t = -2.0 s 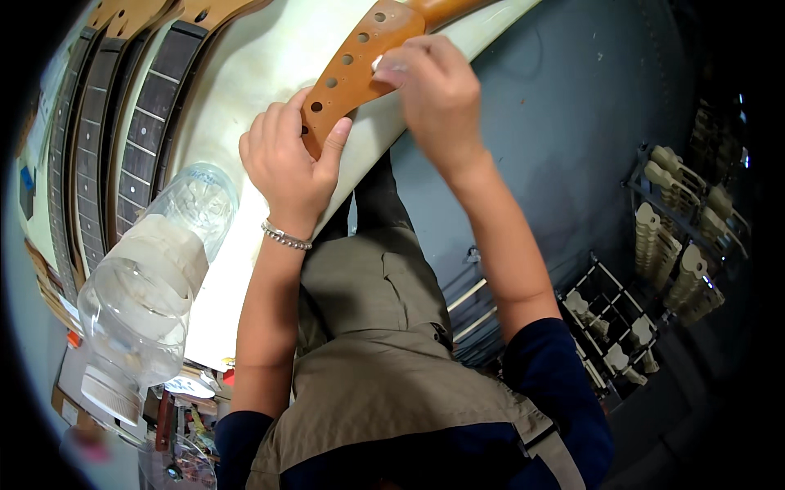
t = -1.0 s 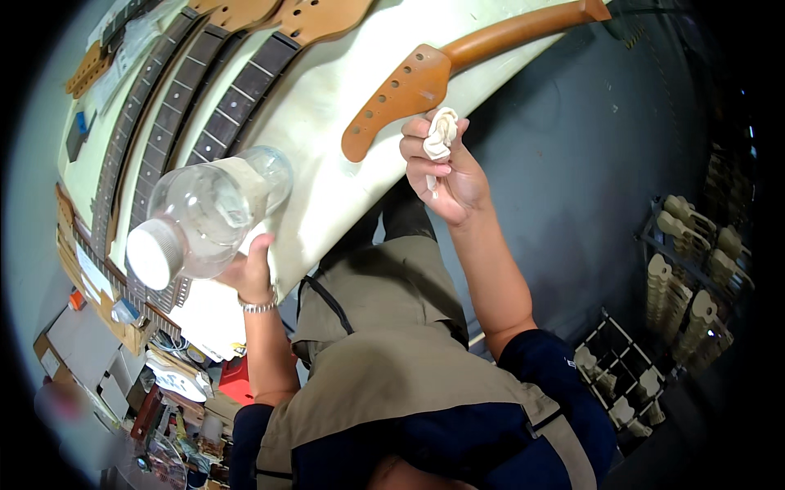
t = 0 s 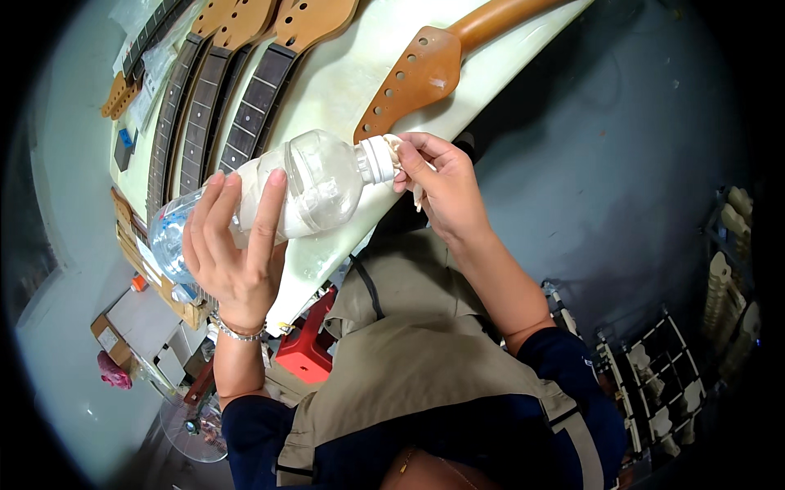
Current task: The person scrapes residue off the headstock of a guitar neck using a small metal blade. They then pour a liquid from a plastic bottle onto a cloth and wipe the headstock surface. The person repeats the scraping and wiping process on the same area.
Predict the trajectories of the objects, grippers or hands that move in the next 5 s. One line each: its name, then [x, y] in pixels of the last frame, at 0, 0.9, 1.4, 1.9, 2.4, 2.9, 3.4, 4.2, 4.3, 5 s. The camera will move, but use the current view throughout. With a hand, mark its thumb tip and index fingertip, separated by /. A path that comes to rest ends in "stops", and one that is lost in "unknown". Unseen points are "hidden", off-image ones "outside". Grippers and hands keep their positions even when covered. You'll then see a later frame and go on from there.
clear plastic bottle with white cap: [267, 198] [264, 190] [263, 203] [241, 194] stops
small white cloth wad: [396, 156] [374, 156] [402, 161] [442, 75] [435, 94] [428, 102] [433, 93] [441, 95] [447, 83] [450, 63]
left hand: [276, 217]/[276, 171] [251, 213]/[254, 170] [307, 217]/[222, 174] [305, 202]/[248, 203] [405, 137]/[369, 100] [405, 136]/[375, 102] stops
right hand: [396, 144]/[384, 142] [380, 138]/[359, 144] [414, 132]/[388, 128] [449, 78]/[448, 71] [451, 89]/[446, 84] [441, 95]/[439, 89] [447, 83]/[445, 77] [457, 94]/[450, 89] [458, 92]/[450, 89] [449, 81]/[445, 77]

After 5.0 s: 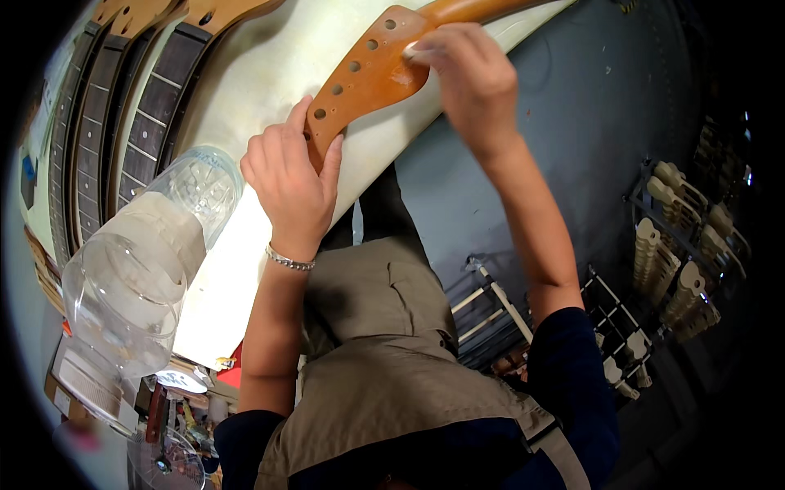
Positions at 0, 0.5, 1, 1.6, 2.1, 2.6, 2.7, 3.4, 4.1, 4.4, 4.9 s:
small white cloth wad: [412, 51] [398, 53] [418, 55] [427, 75] [417, 72] [401, 104] [422, 86] [423, 62] [412, 76] [414, 64] [420, 77]
orange-brown wooden guitar neck: [395, 42] [391, 41] [397, 42] [408, 49] [414, 50] [414, 54] [418, 53] [409, 46] [412, 48] [407, 43] [415, 49]
left hand: [338, 134]/[307, 96] [337, 134]/[307, 96] [337, 136]/[307, 95] [365, 143]/[339, 89] [370, 142]/[346, 82] [369, 145]/[346, 85] [371, 144]/[347, 84] stops
right hand: [407, 73]/[405, 68] [400, 66]/[400, 65] [418, 69]/[417, 67] [406, 83]/[427, 76] [405, 80]/[423, 75] [397, 92]/[416, 92] [406, 79]/[424, 80] [403, 69]/[422, 73] [393, 84]/[412, 86] [394, 76]/[414, 76] [403, 76]/[421, 80]

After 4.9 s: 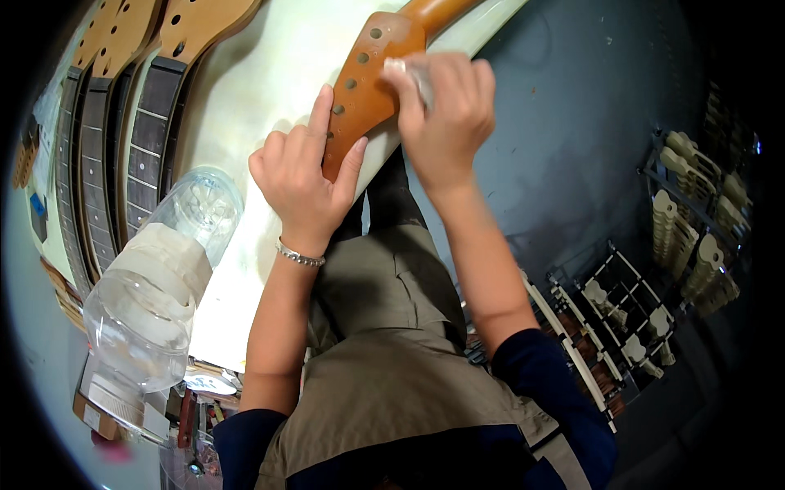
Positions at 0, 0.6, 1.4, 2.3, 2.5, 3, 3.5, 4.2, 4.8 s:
small white cloth wad: [401, 70] [392, 80] [400, 65] [471, 97] [451, 110] [473, 65] hidden hidden hidden
orange-brown wooden guitar neck: [390, 43] [389, 45] [384, 41] [393, 45] [393, 45] [393, 45] [370, 40] stops
left hand: [362, 138]/[326, 84] [362, 138]/[326, 85] [360, 135]/[325, 83] [378, 141]/[365, 93] [395, 123]/[395, 74] [389, 117]/[407, 67] [398, 120]/[405, 61] [406, 144]/[403, 78] [387, 163]/[395, 94]
right hand: [383, 72]/[403, 73] [378, 77]/[396, 75] [382, 76]/[403, 77] [479, 84]/[464, 85] [471, 96]/[448, 97] [491, 34]/[474, 34] outside outside outside

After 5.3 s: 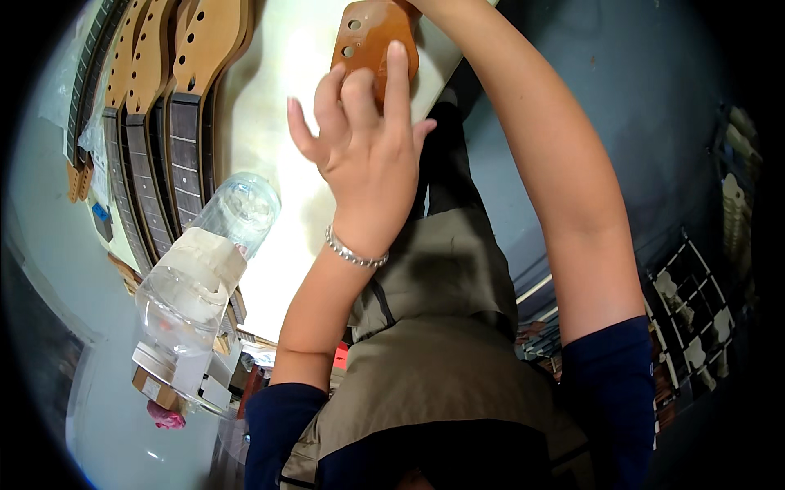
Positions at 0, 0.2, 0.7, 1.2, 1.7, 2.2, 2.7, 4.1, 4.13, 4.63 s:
left hand: [424, 133]/[401, 57] [432, 146]/[397, 73] [431, 140]/[407, 71] [420, 136]/[396, 67] [419, 136]/[393, 64] [416, 131]/[386, 67] [427, 100]/[386, 33] [471, 181]/[476, 167] [475, 198]/[480, 187] [442, 115]/[397, 94]

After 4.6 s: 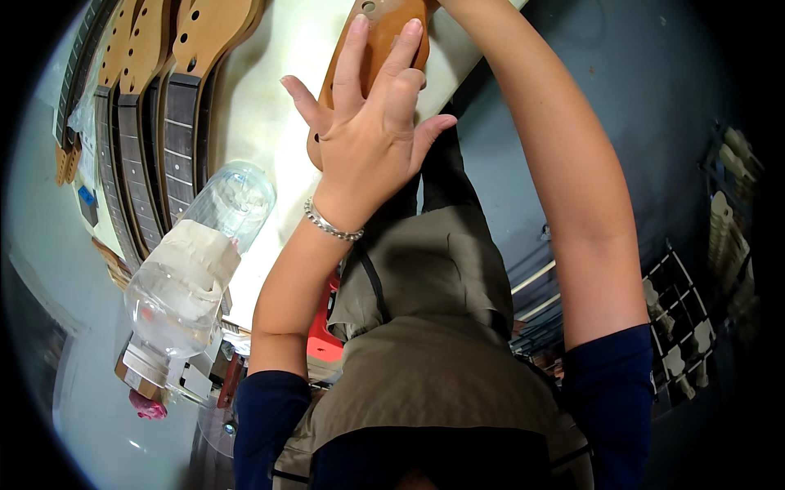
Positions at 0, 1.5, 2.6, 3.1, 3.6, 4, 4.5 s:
clear plastic bottle with white cap: [190, 261] [190, 261] [190, 261] [190, 265] [232, 260] [224, 267] [214, 271]
small white cloth wad: hidden hidden hidden [346, 38] [362, 154] [354, 180] [343, 174]
orange-brown wooden guitar neck: [389, 24] [385, 27] [385, 15] [376, 14] stops
left hand: [449, 119]/[407, 94] [416, 155]/[391, 134] [439, 84]/[422, 45] [285, 240]/[193, 270] [268, 237]/[194, 235] [235, 254]/[190, 239] [218, 259]/[180, 239]
right hand: outside outside outside [364, 4]/[324, 10] [358, 135]/[340, 119] [349, 174]/[337, 159] [345, 151]/[323, 157]

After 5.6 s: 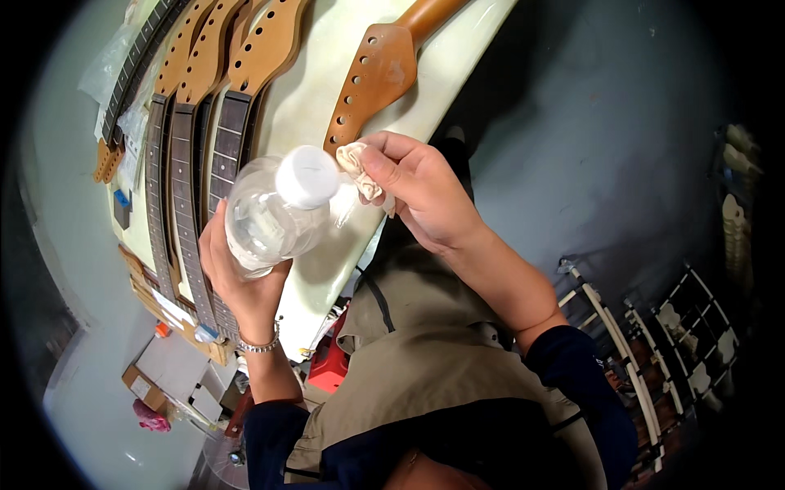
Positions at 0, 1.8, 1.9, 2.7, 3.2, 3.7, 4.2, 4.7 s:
clear plastic bottle with white cap: [270, 218] [223, 225] stops
small white cloth wad: [359, 171] [413, 77] [416, 70] [417, 86] [401, 91] [406, 82] [413, 58] [411, 67]
orange-brown wooden guitar neck: [388, 54] [404, 53] stops
left hand: [290, 242]/[225, 201] [381, 144]/[346, 116] stops
right hand: [363, 148]/[338, 150] [412, 78]/[418, 70] [413, 74]/[421, 66] [415, 82]/[423, 74] [405, 81]/[412, 74] [410, 77]/[415, 69] [410, 72]/[413, 63] [413, 70]/[413, 69]

